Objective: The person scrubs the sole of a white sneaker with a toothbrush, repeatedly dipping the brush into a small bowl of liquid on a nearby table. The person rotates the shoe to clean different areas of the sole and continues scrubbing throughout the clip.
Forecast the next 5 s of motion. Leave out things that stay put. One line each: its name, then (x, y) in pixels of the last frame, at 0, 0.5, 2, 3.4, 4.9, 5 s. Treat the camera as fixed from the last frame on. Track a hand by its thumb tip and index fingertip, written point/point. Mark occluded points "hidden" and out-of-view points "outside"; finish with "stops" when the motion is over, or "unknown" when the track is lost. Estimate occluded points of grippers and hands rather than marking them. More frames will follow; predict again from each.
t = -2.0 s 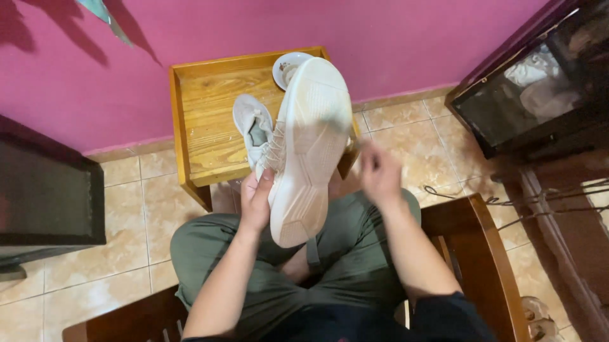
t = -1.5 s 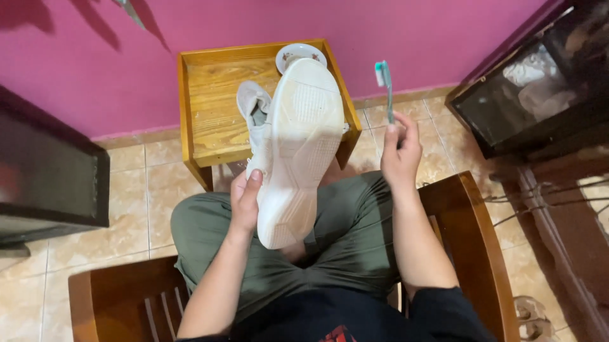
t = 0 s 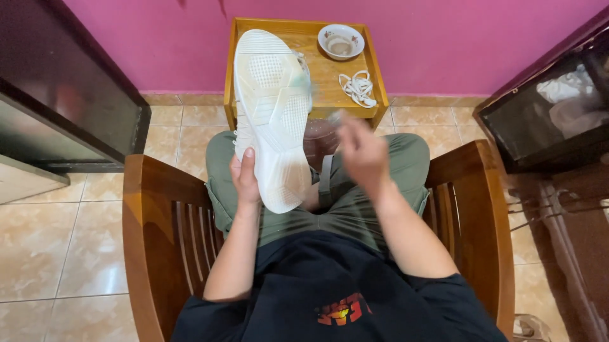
white sneaker: (271, 121) (270, 118) (287, 126) (314, 153) (311, 140) (309, 141)
teal toothbrush: (322, 103) (348, 81) (296, 124) (349, 92) (339, 135) (353, 102)
left hand: (248, 136)/(257, 144) (250, 140)/(256, 143) (267, 144)/(268, 145) (285, 157)/(283, 167) (281, 152)/(281, 158) (282, 148)/(282, 154)
right hand: (339, 130)/(337, 118) (361, 117)/(358, 102) (321, 147)/(317, 133) (397, 95)/(382, 88) (382, 139)/(365, 129) (388, 120)/(376, 106)

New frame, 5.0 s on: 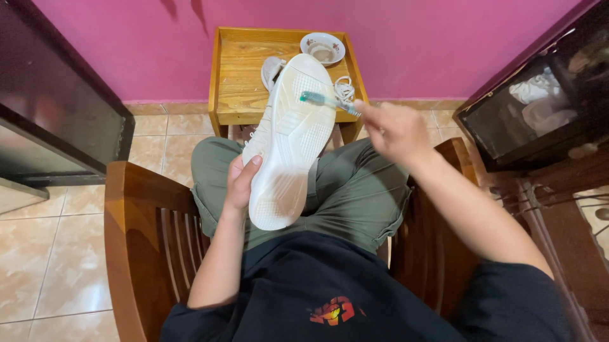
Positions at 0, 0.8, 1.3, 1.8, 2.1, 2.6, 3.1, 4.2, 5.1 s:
white sneaker: (291, 143) (202, 77) (212, 82) (223, 93) (233, 89) (236, 85) (255, 89) (239, 116) (236, 113)
white sneaker: (272, 75) (269, 76) (284, 24) (277, 15) (272, 23) (277, 34) stops
teal toothbrush: (333, 104) (275, 77) (278, 57) (264, 56) (267, 55) (277, 55) (269, 96) (272, 107) (264, 112)
left hand: (265, 150)/(265, 156) (204, 107)/(200, 100) (214, 103)/(213, 103) (222, 114)/(222, 115) (228, 108)/(231, 116) (230, 101)/(230, 111) (237, 99)/(238, 109) (245, 148)/(240, 145) (241, 146)/(235, 137)
right hand: (367, 121)/(355, 107) (272, 106)/(280, 85) (283, 78)/(287, 71) (274, 71)/(273, 62) (270, 73)/(273, 61) (276, 71)/(282, 65) (288, 87)/(297, 88) (290, 127)/(294, 127) (289, 130)/(291, 130)

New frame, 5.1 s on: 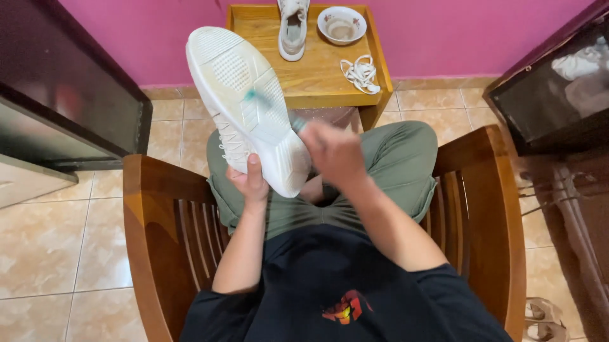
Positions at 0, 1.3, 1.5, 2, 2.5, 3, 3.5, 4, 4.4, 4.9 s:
white sneaker: (247, 112) (288, 122) (291, 125) (301, 132) (307, 137) (316, 143) (307, 136) (320, 140) (319, 139) (315, 130)
teal toothbrush: (278, 111) (319, 113) (334, 94) (328, 123) (342, 137) (345, 156) (335, 162) (348, 143) (367, 103) (383, 131)
left hand: (253, 150)/(247, 138) (269, 142)/(266, 149) (271, 141)/(270, 150) (277, 145)/(281, 149) (279, 147)/(282, 153) (289, 150)/(289, 159) (279, 147)/(283, 153) (296, 155)/(298, 157) (299, 162)/(298, 162) (304, 181)/(308, 160)
right hand: (305, 132)/(308, 131) (353, 123)/(356, 122) (360, 110)/(362, 102) (357, 132)/(363, 129) (370, 139)/(368, 131) (372, 149)/(369, 142) (363, 160)/(359, 151) (370, 152)/(372, 141) (384, 126)/(383, 124) (342, 199)/(367, 161)

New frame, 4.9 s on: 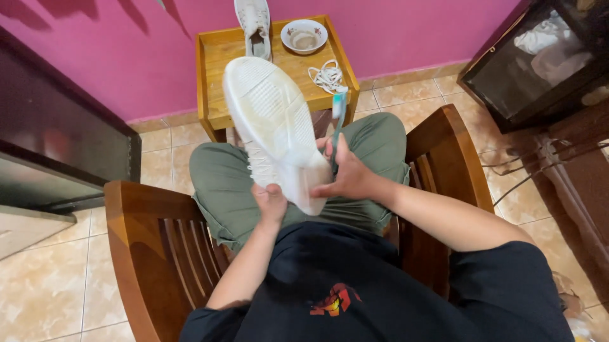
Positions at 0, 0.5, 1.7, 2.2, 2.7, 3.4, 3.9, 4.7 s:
white sneaker: (276, 133) (294, 136) (269, 169) (270, 168) (274, 167) (278, 166) (290, 168) (288, 158)
teal toothbrush: (338, 123) (344, 140) (306, 127) (290, 155) (293, 155) (285, 166) (287, 156) (299, 121)
left hand: (272, 182)/(277, 162) (290, 171)/(266, 149) (243, 180)/(207, 156) (251, 178)/(210, 158) (257, 178)/(216, 156) (283, 182)/(231, 156) (294, 178)/(244, 158) (306, 180)/(251, 160)
right hand: (310, 193)/(330, 154) (309, 184)/(335, 145) (328, 139)/(333, 142) (315, 157)/(322, 157) (317, 152)/(323, 156) (306, 170)/(312, 164) (306, 162)/(311, 159) (319, 136)/(323, 142)

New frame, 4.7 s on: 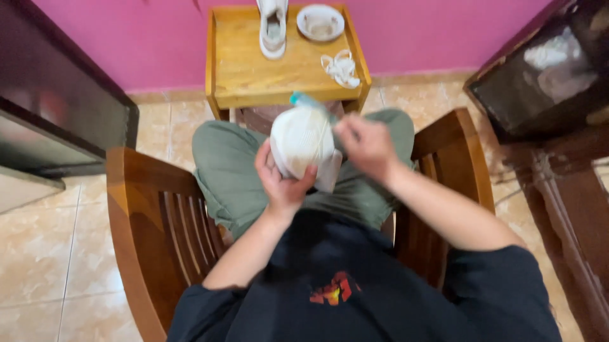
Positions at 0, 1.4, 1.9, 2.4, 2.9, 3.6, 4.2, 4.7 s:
white sneaker: (304, 145) (289, 145) (286, 145) (285, 143) (288, 115) (275, 156) (279, 163) (279, 164)
teal toothbrush: (319, 109) (323, 118) (315, 123) (317, 120) (327, 103) (302, 151) (312, 131) (303, 176)
left hand: (318, 169)/(266, 142) (271, 149)/(227, 129) (263, 150)/(221, 133) (262, 149)/(218, 132) (256, 104)/(224, 84) (254, 131)/(236, 107) (260, 133)/(247, 111) (266, 138)/(250, 107)
right hand: (337, 126)/(340, 133) (342, 133)/(350, 134) (338, 134)/(350, 141) (342, 133)/(348, 135) (348, 117)/(353, 114) (316, 149)/(332, 153) (330, 137)/(338, 137) (314, 173)/(323, 168)

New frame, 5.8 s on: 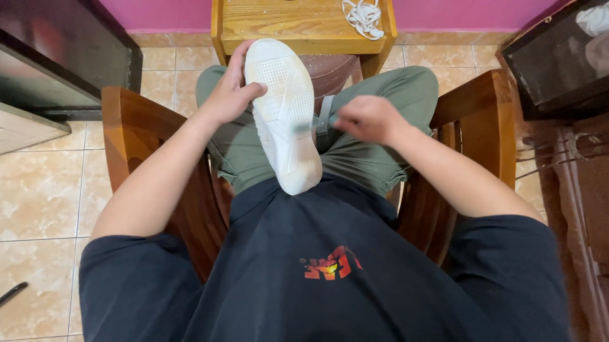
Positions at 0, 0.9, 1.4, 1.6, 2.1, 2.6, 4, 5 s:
teal toothbrush: (320, 123) (319, 130) (314, 110) (323, 135) (315, 126) (312, 111) (322, 128) (322, 117)
left hand: (263, 87)/(257, 43) (274, 86)/(264, 43) (277, 87)/(268, 44) stops
right hand: (333, 123)/(345, 125) (339, 127)/(346, 120) (335, 111)/(349, 109) (343, 132)/(353, 127) (334, 121)/(348, 115) (333, 112)/(357, 115) (342, 123)/(362, 123) (343, 118)/(356, 119)

